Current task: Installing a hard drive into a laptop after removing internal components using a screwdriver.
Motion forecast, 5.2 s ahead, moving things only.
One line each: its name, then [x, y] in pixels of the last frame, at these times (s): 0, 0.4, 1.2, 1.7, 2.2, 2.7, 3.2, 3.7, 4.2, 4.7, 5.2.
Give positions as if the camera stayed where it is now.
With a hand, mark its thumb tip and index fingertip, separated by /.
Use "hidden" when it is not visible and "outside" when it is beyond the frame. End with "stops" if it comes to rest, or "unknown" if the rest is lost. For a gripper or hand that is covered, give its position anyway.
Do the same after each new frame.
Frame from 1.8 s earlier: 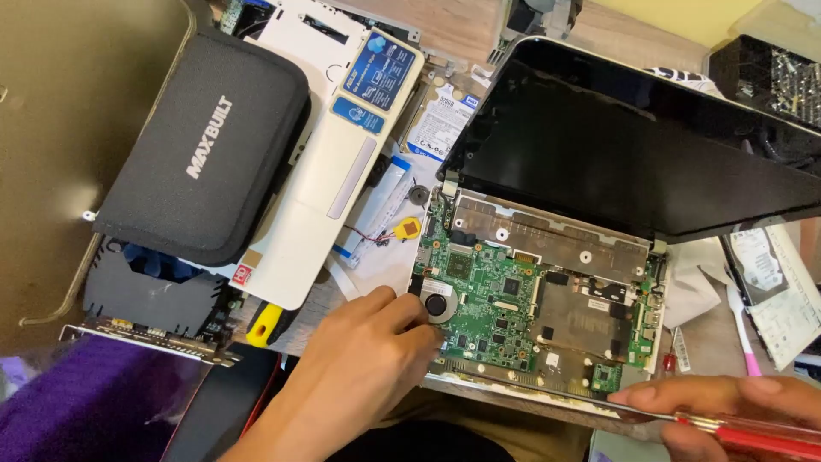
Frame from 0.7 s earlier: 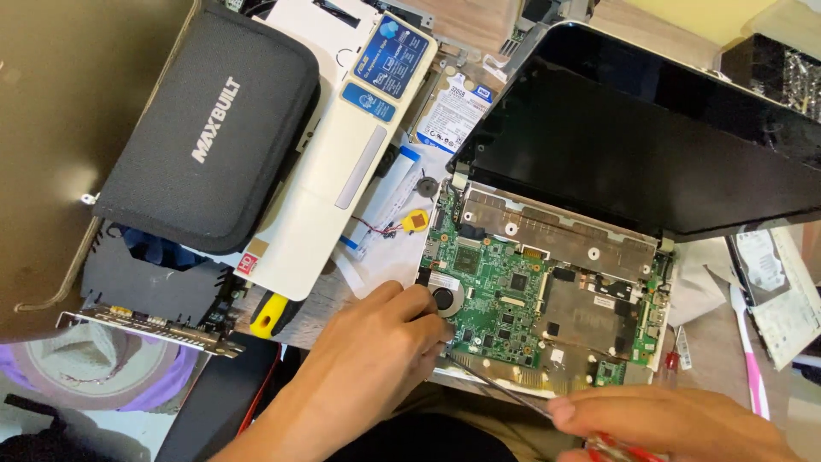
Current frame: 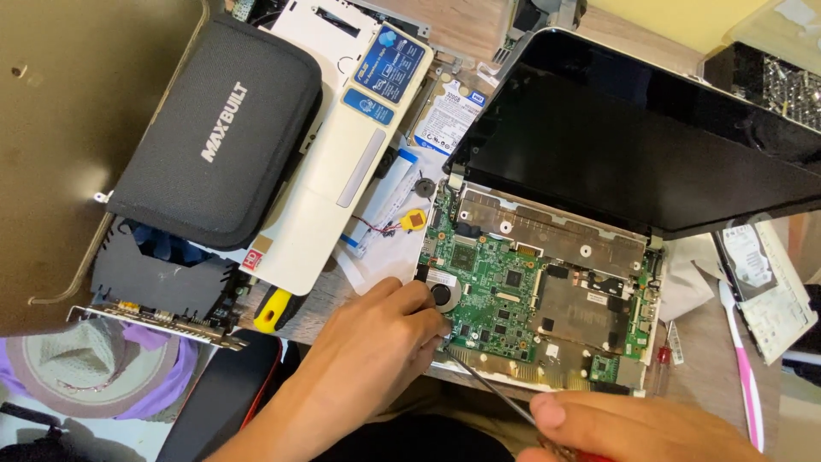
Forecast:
long red-handled screwdriver: [529, 418] [529, 417] [519, 395] [551, 430] [530, 445] [510, 460] outside outside outside outside outside
left hand: [430, 338]/[435, 335] [431, 335]/[436, 332] [430, 340]/[436, 332] [429, 339]/[435, 334] [433, 343]/[431, 331] [424, 338]/[414, 336] [425, 336]/[428, 345] [426, 342]/[431, 344] [492, 423]/[495, 412] [495, 407]/[495, 398] [473, 396]/[532, 398]
right hand: outside/[529, 385] [551, 435]/[518, 379] [583, 412]/[548, 368] [581, 425]/[552, 398] outside outside outside [488, 448]/outside outside outside outside/[564, 435]

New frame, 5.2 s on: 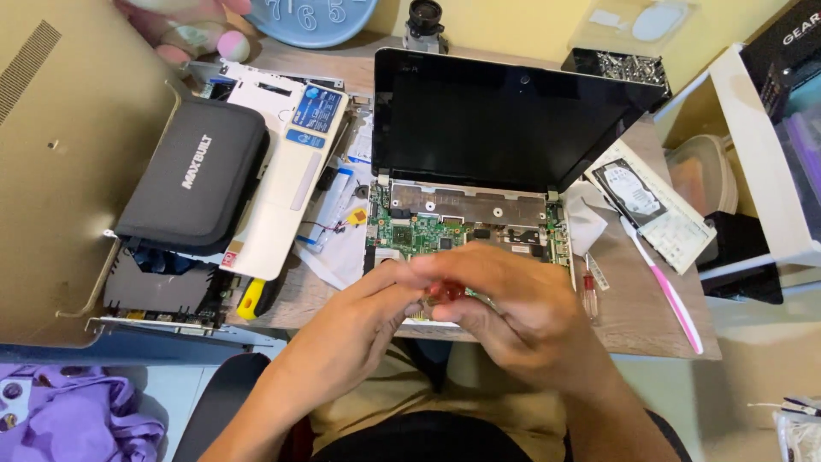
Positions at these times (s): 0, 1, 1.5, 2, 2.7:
left hand: [403, 306]/[443, 295] [426, 316]/[433, 306] [422, 312]/[443, 296] [410, 306]/[424, 295] [409, 312]/[429, 294]
right hand: [441, 305]/[421, 261] [437, 337]/[428, 269] [424, 306]/[443, 261] [438, 313]/[426, 234] [432, 307]/[418, 268]

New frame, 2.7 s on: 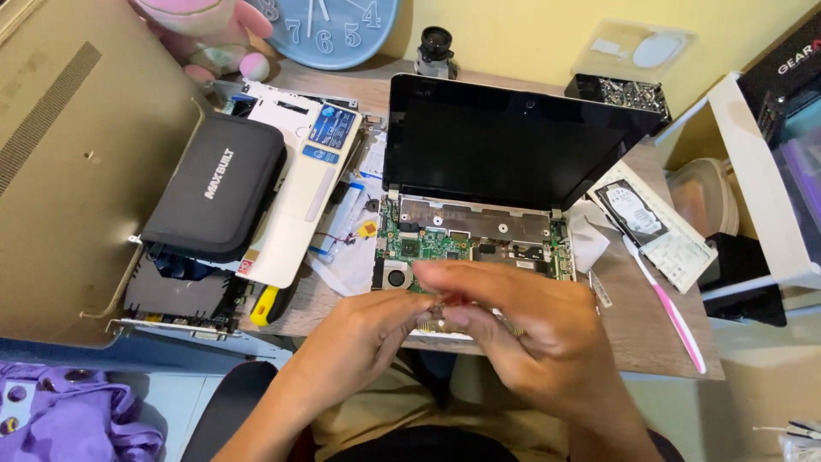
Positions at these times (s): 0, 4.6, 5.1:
left hand: [419, 320]/[439, 303] [354, 338]/[367, 343] [363, 336]/[366, 344]

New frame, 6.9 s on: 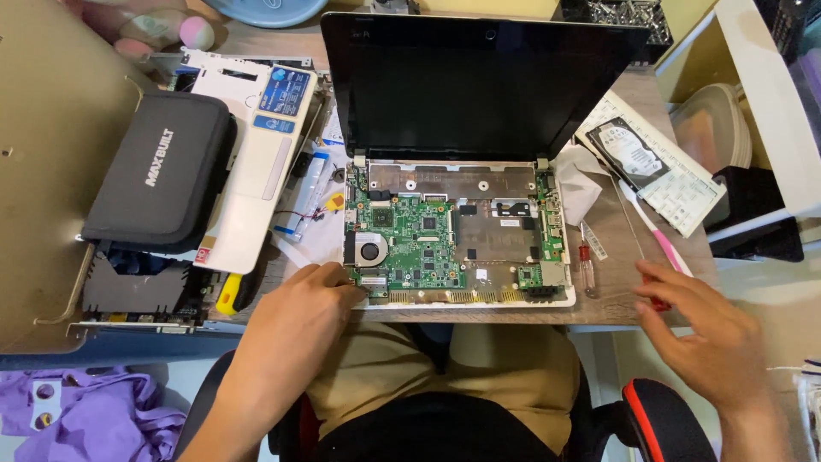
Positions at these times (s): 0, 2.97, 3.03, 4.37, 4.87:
long red-handled screwdriver: [643, 261] [611, 250] stops
right hand: [640, 302]/[637, 290] [631, 445]/[620, 432] [614, 433]/[601, 419] [584, 396]/[571, 383] [582, 397]/[570, 381]

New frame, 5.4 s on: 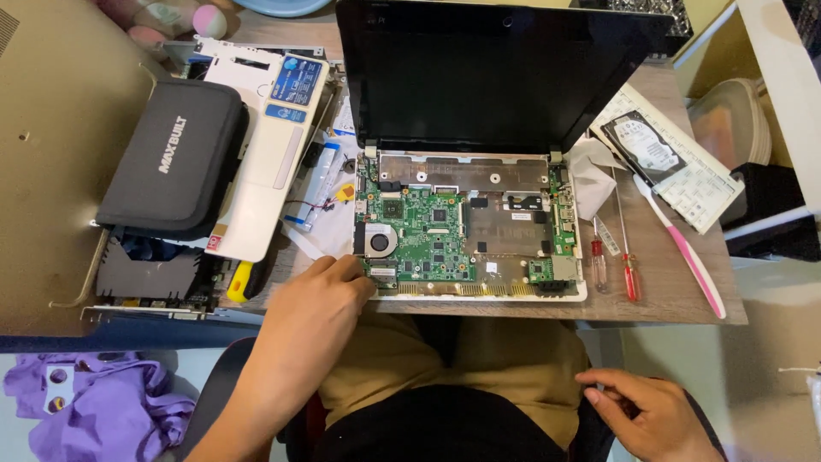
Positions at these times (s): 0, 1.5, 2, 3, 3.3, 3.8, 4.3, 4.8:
left hand: [347, 300]/[353, 309] [314, 230]/[316, 208] [301, 241]/[334, 203] [320, 239]/[331, 221] [320, 238]/[333, 218] [318, 187]/[311, 180] [309, 213]/[306, 240] [318, 214]/[311, 227]
right hand: [592, 396]/[581, 381] [589, 391]/[577, 373] [585, 389]/[573, 372] [582, 376]/[571, 362] [583, 376]/[569, 364] [578, 375]/[566, 360] [582, 384]/[569, 362] [575, 384]/[563, 374]

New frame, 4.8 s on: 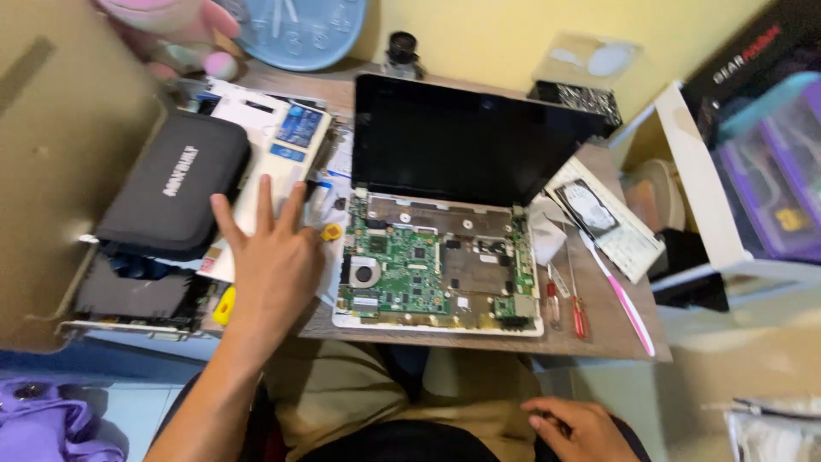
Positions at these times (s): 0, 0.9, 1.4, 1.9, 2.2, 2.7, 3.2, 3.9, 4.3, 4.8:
long red-handled screwdriver: [573, 293] [573, 293] [569, 291] [691, 343] [633, 409] [613, 408] [578, 403] [593, 358] [690, 312] [661, 290]
left hand: [311, 244]/[302, 257] [321, 236]/[317, 237] [334, 257]/[329, 263] [382, 276]/[381, 250] [438, 324]/[440, 302] [448, 339]/[446, 317] [432, 318]/[434, 298] [437, 316]/[433, 285] [390, 283]/[392, 258] [376, 265]/[377, 248]
right hand: [534, 418]/[523, 408] [548, 418]/[537, 403] [578, 325]/[585, 304] [729, 351]/[741, 343] [767, 454]/[739, 434] [721, 445]/[725, 444] [654, 460]/[675, 446] [654, 390]/[671, 368] [762, 306]/[791, 292] [692, 270]/[725, 249]

